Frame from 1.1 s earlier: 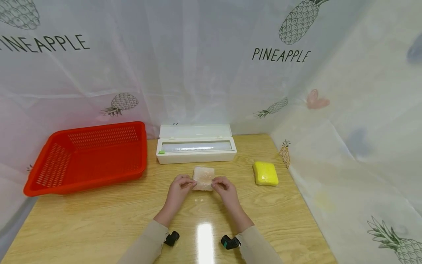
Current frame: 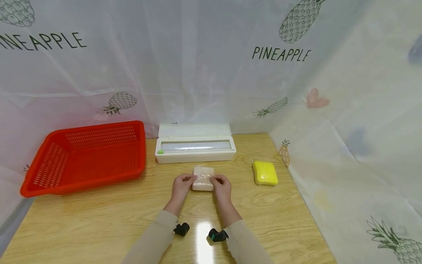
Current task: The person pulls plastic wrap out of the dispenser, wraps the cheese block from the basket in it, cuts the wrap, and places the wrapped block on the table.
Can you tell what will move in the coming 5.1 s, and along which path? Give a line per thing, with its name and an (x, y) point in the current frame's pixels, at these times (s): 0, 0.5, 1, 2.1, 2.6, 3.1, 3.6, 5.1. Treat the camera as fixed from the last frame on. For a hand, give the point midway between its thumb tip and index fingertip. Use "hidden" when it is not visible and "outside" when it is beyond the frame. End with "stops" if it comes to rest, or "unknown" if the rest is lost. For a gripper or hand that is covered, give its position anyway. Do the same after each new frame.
pale pink cheese block in plastic wrap: (203, 179) (205, 182) (203, 187) (196, 179) (195, 182) stops
left hand: (196, 178) (196, 182) (195, 188) (192, 184) (191, 186) (188, 185) stops
right hand: (212, 180) (215, 179) (211, 188) (202, 186) (201, 183) (201, 185) stops

